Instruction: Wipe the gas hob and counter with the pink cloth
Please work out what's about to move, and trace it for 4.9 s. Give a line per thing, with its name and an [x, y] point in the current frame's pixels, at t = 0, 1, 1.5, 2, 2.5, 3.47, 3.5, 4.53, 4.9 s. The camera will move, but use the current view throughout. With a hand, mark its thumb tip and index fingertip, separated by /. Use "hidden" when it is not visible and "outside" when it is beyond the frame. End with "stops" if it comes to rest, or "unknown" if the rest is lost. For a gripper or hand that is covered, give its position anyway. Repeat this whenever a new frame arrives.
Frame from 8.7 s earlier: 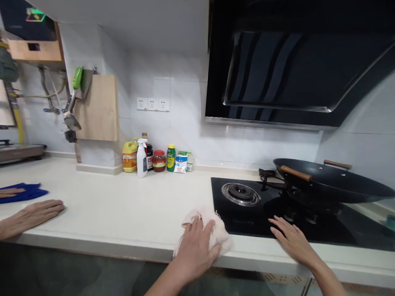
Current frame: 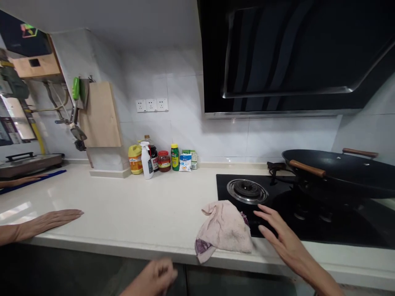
pink cloth: [223, 229] [200, 207] [198, 181] [161, 209] [225, 216] [217, 184] [218, 183] [276, 190] [271, 203]
left hand: [179, 255]/[175, 267] [189, 195]/[189, 197] [186, 186]/[188, 188] [181, 186]/[181, 190] [190, 199]/[191, 203] [192, 203]/[193, 206] stops
right hand: [262, 228]/[254, 215] [205, 205]/[205, 202] [192, 179]/[196, 177] [171, 224]/[169, 218] [227, 225]/[226, 218] [216, 180]/[216, 179] [216, 179]/[217, 178] [270, 187]/[274, 183] [262, 202]/[265, 200]

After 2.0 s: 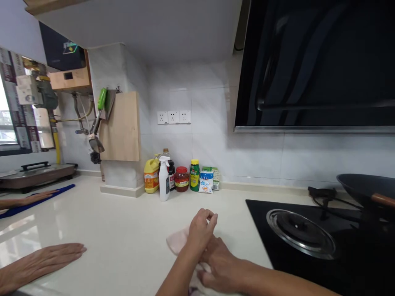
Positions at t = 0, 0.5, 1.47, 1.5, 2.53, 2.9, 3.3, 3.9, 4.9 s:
pink cloth: [188, 251] [283, 272] [249, 211] [250, 210] [337, 228] [344, 253] [290, 247] [325, 280] [339, 228]
left hand: [214, 216]/[215, 223] [227, 237]/[228, 244] [230, 244]/[232, 250] [230, 244]/[232, 249] [231, 239]/[231, 246] [235, 243]/[235, 250] [237, 241]/[236, 249] [233, 235]/[230, 243] [232, 232]/[226, 240]
right hand: [207, 282]/[201, 267] [297, 294]/[287, 278] [249, 207]/[247, 204] [249, 206]/[248, 203] [330, 224]/[331, 218] [333, 252]/[333, 246] [281, 258]/[286, 248] outside/[336, 287] [334, 225]/[329, 218]

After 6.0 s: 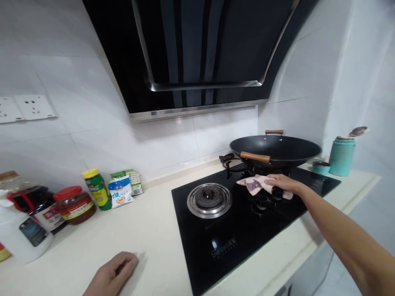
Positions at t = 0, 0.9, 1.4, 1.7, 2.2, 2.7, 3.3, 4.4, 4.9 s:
pink cloth: [263, 185] [281, 221] [218, 247] outside [191, 293] [235, 211] outside [293, 212] outside
left hand: [137, 260]/[136, 268] [147, 266]/[146, 274] [145, 268]/[146, 274] [134, 268]/[135, 275] [124, 267]/[126, 274] [128, 265]/[130, 273] [130, 265]/[131, 272] [131, 268]/[131, 276] [131, 269]/[132, 276]
right hand: [264, 182]/[263, 182] [274, 217]/[273, 211] [216, 259]/[216, 248] outside [200, 277]/[198, 274] [232, 215]/[230, 202] outside [295, 216]/[298, 212] outside

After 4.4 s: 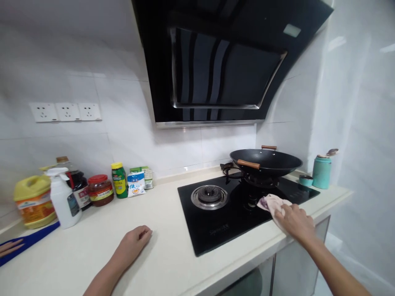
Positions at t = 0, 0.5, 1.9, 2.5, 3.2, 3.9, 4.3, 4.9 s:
pink cloth: [276, 209] [203, 253] [213, 216] [190, 247] [235, 230] [229, 228] [215, 227] [186, 237]
right hand: [277, 211]/[281, 210] [206, 272]/[206, 262] [211, 224]/[206, 209] [195, 247]/[192, 241] [232, 222]/[232, 227] [234, 216]/[227, 207] [215, 227]/[212, 219] [188, 239]/[188, 232]

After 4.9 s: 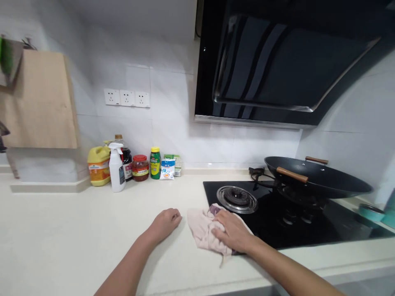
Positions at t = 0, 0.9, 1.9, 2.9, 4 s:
pink cloth: [213, 229] [223, 219] [207, 260] [272, 243] [177, 255]
right hand: [215, 231]/[214, 225] [223, 214]/[222, 209] [216, 263]/[214, 258] [272, 243]/[273, 239] [182, 261]/[180, 245]

